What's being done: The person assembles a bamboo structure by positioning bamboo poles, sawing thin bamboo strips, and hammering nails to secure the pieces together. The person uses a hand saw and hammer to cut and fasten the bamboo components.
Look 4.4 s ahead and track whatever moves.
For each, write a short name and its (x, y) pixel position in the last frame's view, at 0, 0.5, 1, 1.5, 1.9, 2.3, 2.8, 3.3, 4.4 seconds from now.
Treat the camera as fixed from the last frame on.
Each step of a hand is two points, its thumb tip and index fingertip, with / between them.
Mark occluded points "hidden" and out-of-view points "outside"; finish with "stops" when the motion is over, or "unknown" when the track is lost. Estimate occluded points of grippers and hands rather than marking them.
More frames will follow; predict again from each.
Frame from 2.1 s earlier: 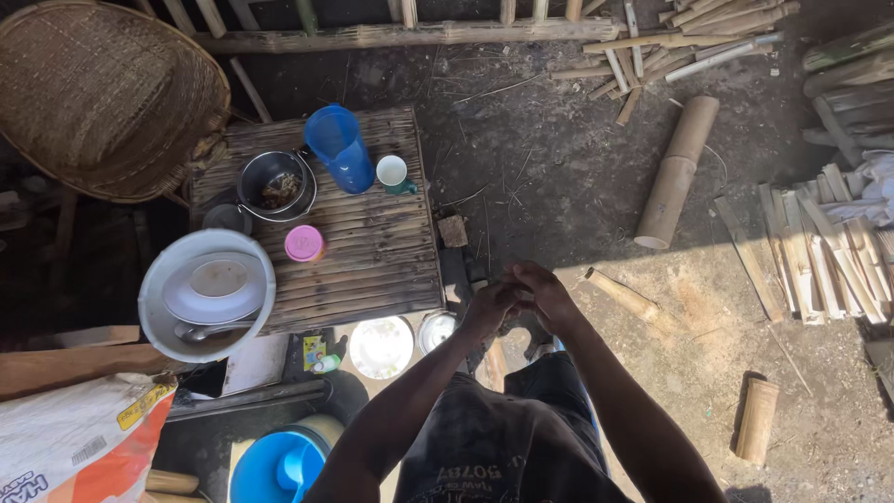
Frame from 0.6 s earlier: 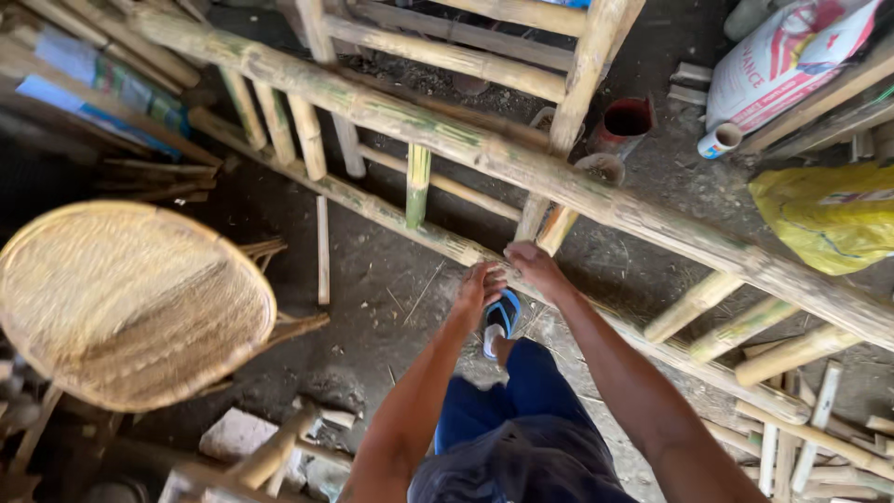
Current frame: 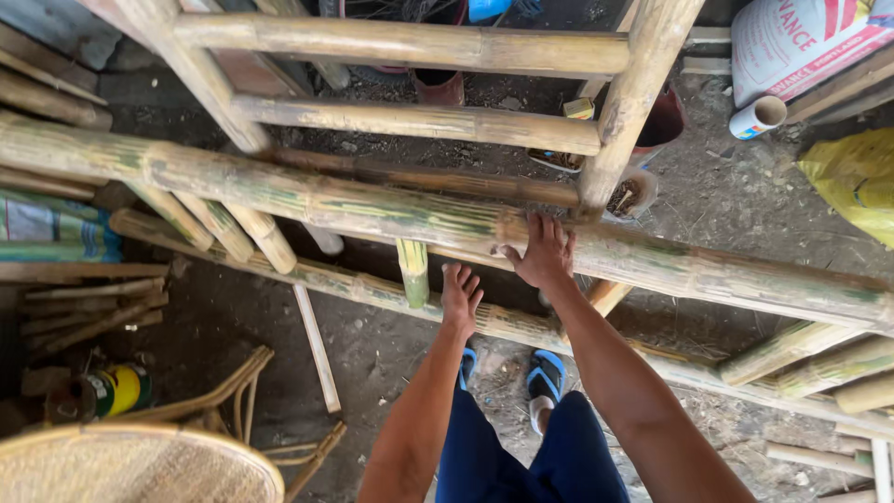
long ladder-like bamboo frame with short green and tan rungs: (482, 258) (476, 251) (446, 343) (453, 414) outside outside outside outside outside
left hand: (446, 269)/(459, 266) (416, 263)/(441, 257) (385, 342)/(407, 319) (376, 397)/(408, 375) (379, 502)/(424, 462) outside outside outside outside
right hand: (507, 248)/(533, 212) (500, 228)/(527, 199) (476, 310)/(486, 314) (494, 391)/(497, 390) outside outside outside outside outside

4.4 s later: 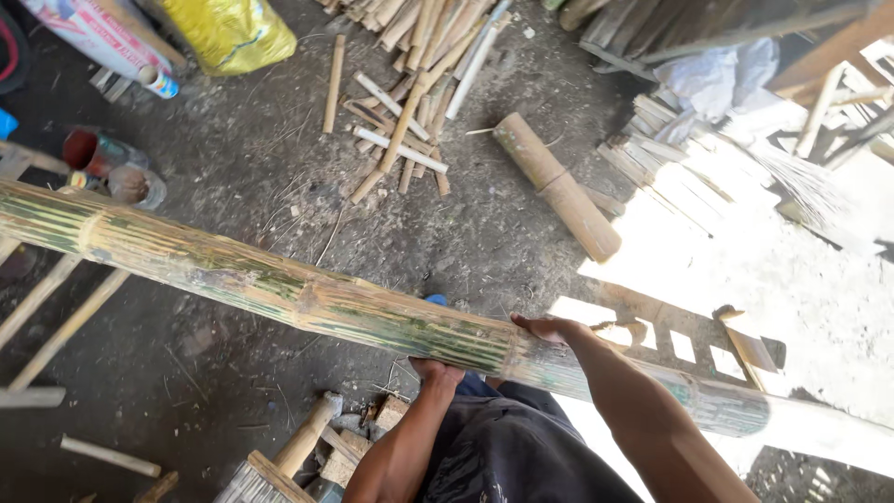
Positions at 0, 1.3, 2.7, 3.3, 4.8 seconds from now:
long ladder-like bamboo frame with short green and tan rungs: (468, 342) (515, 112) outside outside outside
left hand: (410, 339)/(432, 317) (475, 68)/(506, 72) outside outside outside
right hand: (513, 317)/(515, 337) (566, 128)/(555, 160) outside outside outside

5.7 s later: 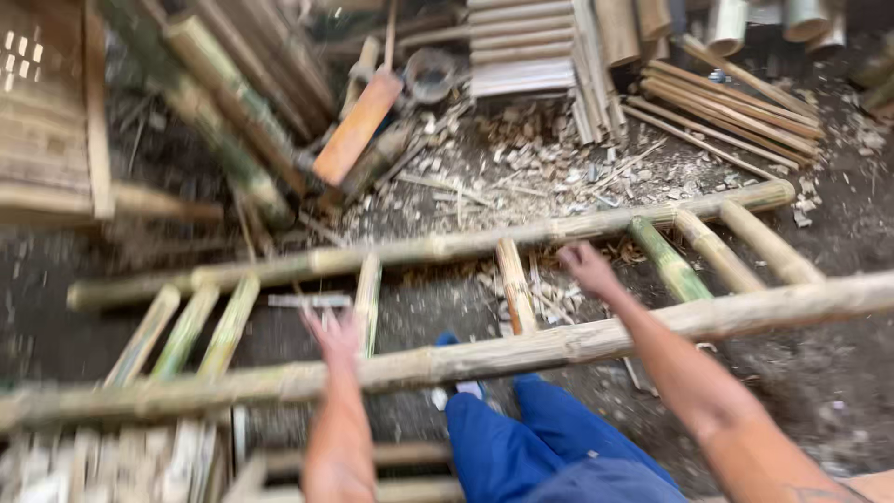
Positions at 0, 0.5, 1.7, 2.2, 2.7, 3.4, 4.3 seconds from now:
left hand: (295, 294)/(304, 287) (394, 168)/(381, 164) (833, 12)/(802, 31) outside/(893, 164) (885, 301)/(872, 300) outside outside
right hand: (573, 257)/(573, 244) (669, 296)/(661, 294) (888, 80)/(871, 97) (843, 255)/(816, 258) (863, 377)/(836, 362) outside outside

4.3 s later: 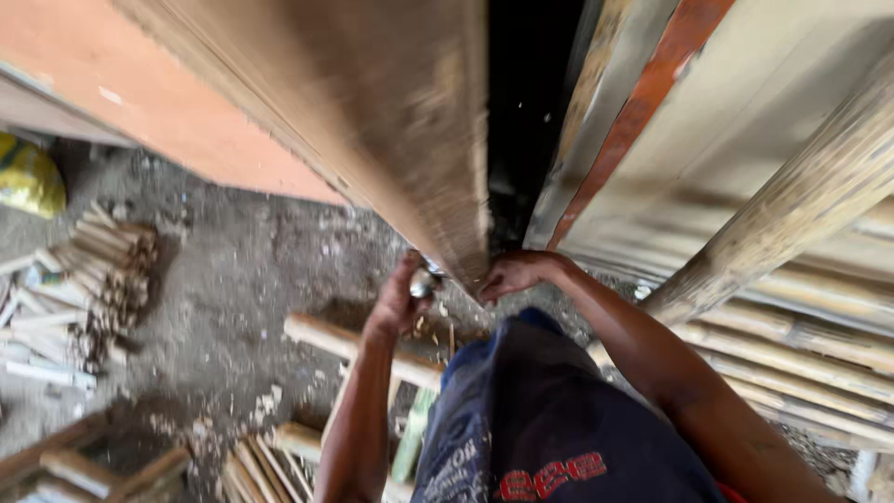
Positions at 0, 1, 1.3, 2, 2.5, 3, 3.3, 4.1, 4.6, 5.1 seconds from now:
bamboo-slat door with metal knob: (363, 112) (190, 305) (246, 340) stops
white woven sack: hidden (498, 79) (498, 79) (498, 79) (490, 92) (464, 128) (456, 117) (450, 114) (470, 82) (450, 87)
hammer with orange and black handle: hidden hidden hidden hidden hidden hidden (447, 124) (461, 121) (467, 84) (401, 124)
left hand: (408, 253)/(423, 262) (423, 337)/(414, 326) (409, 290)/(401, 281) (447, 155)/(450, 153) (452, 158)/(455, 156) (434, 125)/(438, 125) (410, 125)/(416, 131) (418, 123)/(420, 118) (448, 86)/(445, 82) (388, 95)/(397, 95)
right hand: (485, 302)/(489, 302) (382, 313)/(358, 291) (389, 266)/(384, 261) (458, 167)/(463, 169) (467, 133)/(468, 135) (482, 86)/(481, 96) (469, 122)/(479, 111) (460, 117)/(460, 118) (462, 110)/(461, 111) (406, 136)/(395, 136)

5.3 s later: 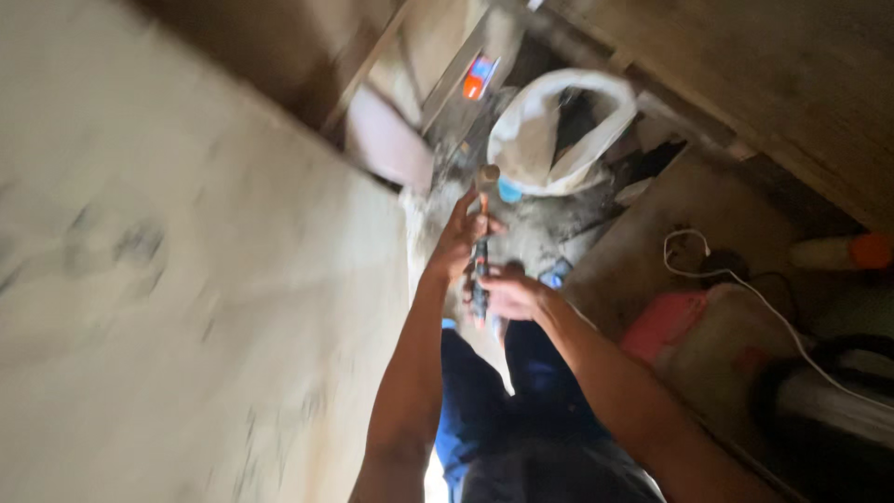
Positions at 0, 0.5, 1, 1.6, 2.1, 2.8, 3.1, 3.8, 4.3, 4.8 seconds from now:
bamboo-slat door with metal knob: (196, 279) (196, 279) outside outside outside (695, 390) stops
hammer with orange and black handle: (482, 245) (465, 356) (515, 468) outside outside (479, 456) (414, 437) outside outside outside
left hand: (485, 216)/(484, 188) (454, 355)/(447, 331) outside outside outside/(625, 496) outside/(547, 483) outside outside outside outside
right hand: (484, 279)/(475, 272) (457, 369)/(455, 371) (498, 460)/(515, 479) outside outside (489, 467)/(495, 456) (405, 422)/(416, 415) outside outside outside

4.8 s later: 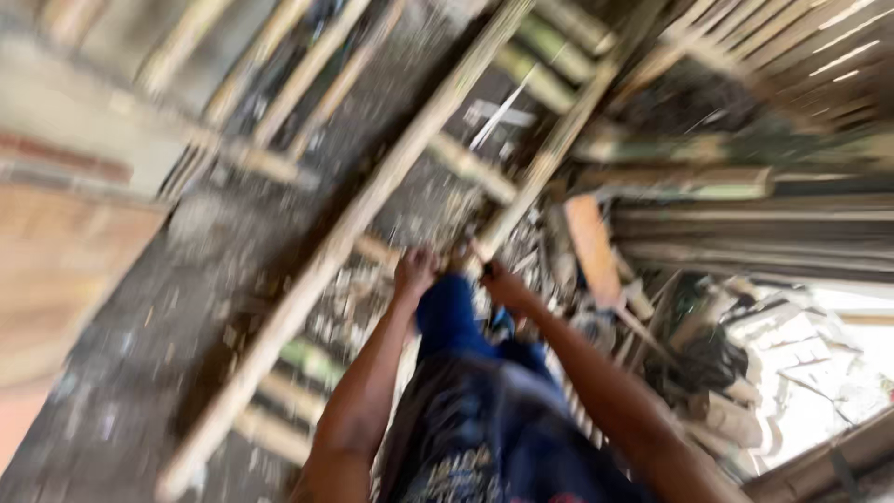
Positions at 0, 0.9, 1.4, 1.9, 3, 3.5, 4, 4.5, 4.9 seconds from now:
hammer with orange and black handle: (486, 268) (425, 360) (421, 358) (419, 364) hidden hidden (431, 357) stops
hand saw with yellow and black handle: outside outside outside outside outside (504, 502) (435, 384) (450, 308) (470, 317)
left hand: (429, 256)/(433, 258) (408, 409)/(413, 406) (401, 374)/(397, 372) (400, 395)/(396, 391) outside unknown
right hand: (478, 274)/(484, 268) (432, 372)/(418, 367) (427, 354)/(413, 364) (433, 359)/(421, 361) outside outside (409, 341)/(412, 334) (427, 293)/(421, 290) (436, 419)/(430, 421)

